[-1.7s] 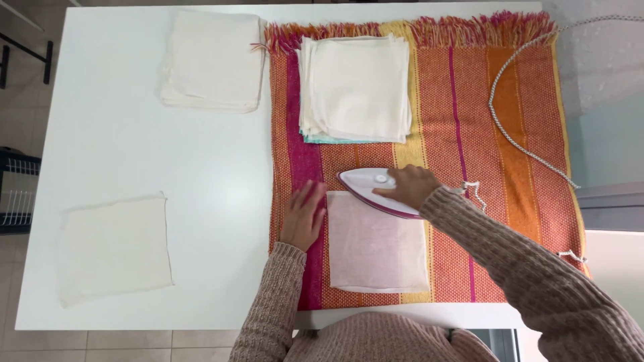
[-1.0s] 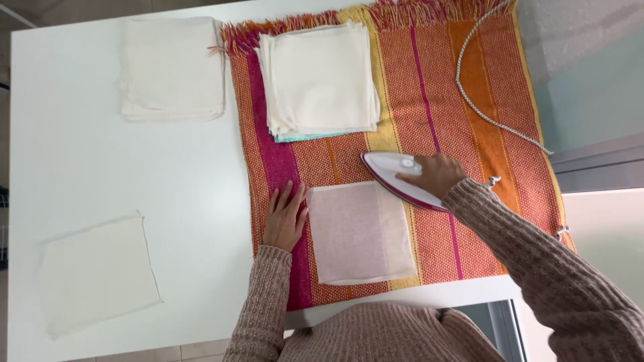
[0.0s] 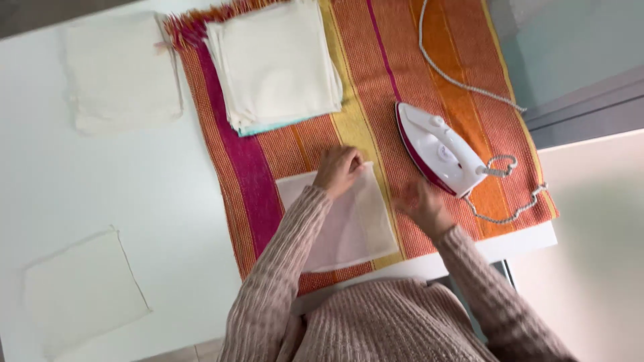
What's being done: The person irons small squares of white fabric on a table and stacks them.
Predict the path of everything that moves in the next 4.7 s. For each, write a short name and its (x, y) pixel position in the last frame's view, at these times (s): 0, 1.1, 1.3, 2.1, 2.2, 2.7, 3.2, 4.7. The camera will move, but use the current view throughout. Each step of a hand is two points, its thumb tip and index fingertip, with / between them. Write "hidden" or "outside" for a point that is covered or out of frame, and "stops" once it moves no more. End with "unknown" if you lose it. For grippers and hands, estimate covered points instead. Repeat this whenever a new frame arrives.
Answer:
white fabric square: (340, 219) (268, 50) (276, 55) (266, 57) stops
white fabric square: (123, 72) (123, 72) (123, 72) (123, 72) (123, 72) (123, 72) (123, 61) (310, 139)
left hand: (363, 165)/(360, 161) (200, 15)/(198, 10) (211, 12)/(215, 14) (224, 103)/(232, 106) (233, 111)/(229, 108) (231, 119)/(206, 98) (169, 85)/(164, 78) (249, 143)/(245, 134)
right hand: (388, 200)/(404, 190) (318, 13)/(323, 3) (314, 5)/(321, 4) (306, 79)/(321, 63) (274, 87)/(280, 79) (250, 115)/(238, 100) (298, 181)/(295, 178) (304, 88)/(311, 77)

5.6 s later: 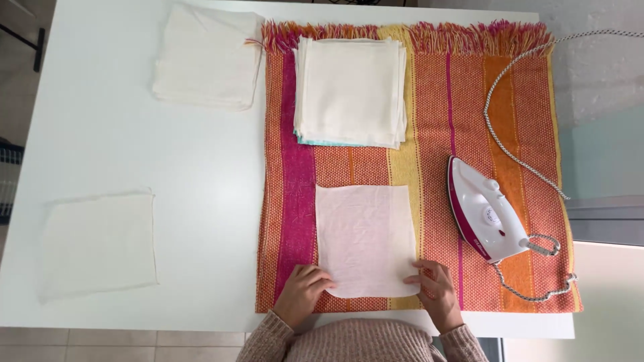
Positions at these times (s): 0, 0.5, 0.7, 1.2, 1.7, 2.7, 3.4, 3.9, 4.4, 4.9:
white and magenta iron: (486, 211) (487, 209) (453, 213) (367, 216) (366, 287) (376, 264) (399, 294) (400, 207) (395, 298) (392, 202)
left hand: (327, 285)/(334, 284) (286, 263)/(292, 270) (283, 273)/(291, 274) (265, 271)/(279, 282) (263, 275)/(277, 287) (278, 232)/(285, 212) (280, 235)/(289, 215) (282, 240)/(293, 220) (283, 236)/(291, 217) (288, 232)/(296, 214)
right hand: (418, 285)/(409, 281) (487, 205)/(501, 217) (452, 206)/(469, 221) (345, 226)/(363, 212) (347, 309)/(364, 288) (363, 279)/(379, 260) (390, 311)/(402, 288) (394, 202)/(412, 198) (384, 312)/(397, 296) (383, 200)/(406, 193)

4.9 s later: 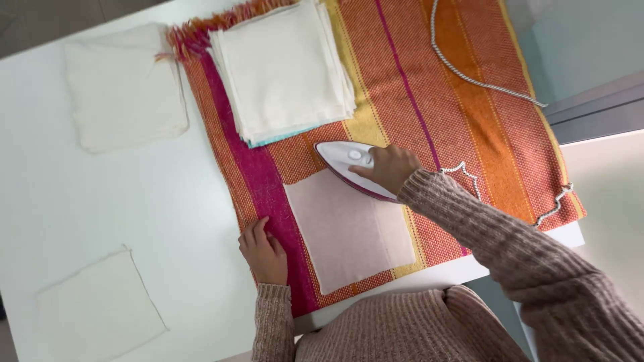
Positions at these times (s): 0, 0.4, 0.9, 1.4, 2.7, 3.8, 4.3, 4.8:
white and magenta iron: (360, 171) (433, 165) (457, 160) (457, 160) (457, 160) (457, 160) (450, 152) (430, 157)
left hand: (268, 237)/(268, 217) (304, 197)/(283, 177) (295, 194)/(293, 190) (293, 197)/(288, 189) (284, 193)/(291, 187) (387, 198)/(379, 170) (386, 194)/(377, 166) (375, 189)/(374, 167)
right hand: (352, 171)/(373, 155) (420, 158)/(444, 155) (307, 196)/(297, 175) (368, 162)/(370, 153) (380, 162)/(378, 162) (428, 129)/(456, 107) (441, 142)/(455, 134) (421, 160)/(429, 138)

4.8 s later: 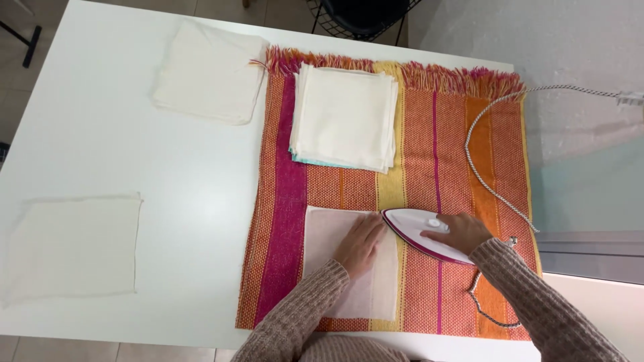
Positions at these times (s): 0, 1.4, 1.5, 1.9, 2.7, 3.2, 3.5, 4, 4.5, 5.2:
white and magenta iron: (433, 235) (367, 217) (361, 215) (348, 214) (412, 233) (420, 238) (392, 229) (353, 221) (347, 217) (425, 233)
left hand: (378, 243)/(386, 223) (299, 211)/(310, 204) (289, 212)/(300, 200) (283, 219)/(288, 203) (312, 211)/(302, 210) (310, 207)/(304, 208) (310, 206)/(303, 208) (294, 205)/(295, 198) (286, 218)/(294, 199) (298, 222)/(311, 208)
right hand: (425, 235)/(436, 220) (358, 218)/(371, 207) (354, 218)/(367, 205) (339, 215)/(353, 203) (405, 233)/(419, 222) (415, 237)/(427, 226) (384, 231)/(396, 216) (345, 220)/(360, 209) (337, 216)/(353, 205) (415, 222)/(431, 220)

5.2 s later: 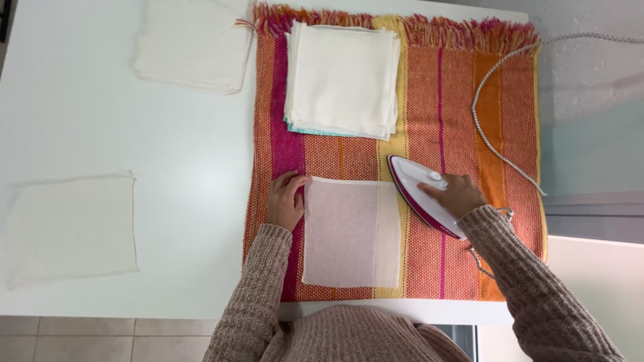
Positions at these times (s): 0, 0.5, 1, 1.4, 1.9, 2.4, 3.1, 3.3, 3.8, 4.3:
white and magenta iron: (428, 198) (461, 208) (465, 212) (465, 212) (465, 212) (465, 212) (465, 212) (465, 212) (452, 210) (457, 304)
left hand: (295, 193)/(308, 179) (363, 195)/(364, 174) (378, 204)/(379, 199) (344, 256)/(349, 250) (320, 296)/(321, 287) (317, 290)/(315, 282) (387, 295)/(392, 293) (386, 294)/(391, 291) (384, 288)/(392, 287) (379, 289)/(391, 289)
right hand: (417, 187)/(434, 184) (461, 205)/(480, 197) (391, 249)/(414, 227) (397, 301)/(397, 296) (400, 298)/(401, 296) (400, 295)/(403, 290) (395, 288)/(399, 286) (401, 285)/(404, 281) (438, 202)/(461, 198) (447, 315)/(464, 303)

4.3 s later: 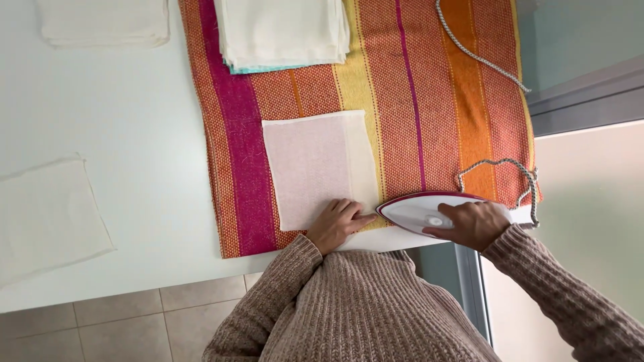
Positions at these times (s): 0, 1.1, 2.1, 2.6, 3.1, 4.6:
white and magenta iron: (439, 215) (414, 219) (407, 220) (394, 223) (393, 222) (330, 221)
left hand: (359, 216)/(372, 214) (325, 219)/(325, 216) (335, 217)/(331, 216) (297, 226)/(296, 223) (286, 223)/(283, 223) (238, 222)/(242, 206)
right hand: (430, 228)/(447, 213) (404, 239)/(418, 221) (396, 237)/(412, 221) (384, 241)/(401, 225) (383, 240)/(399, 224) (317, 236)/(333, 216)

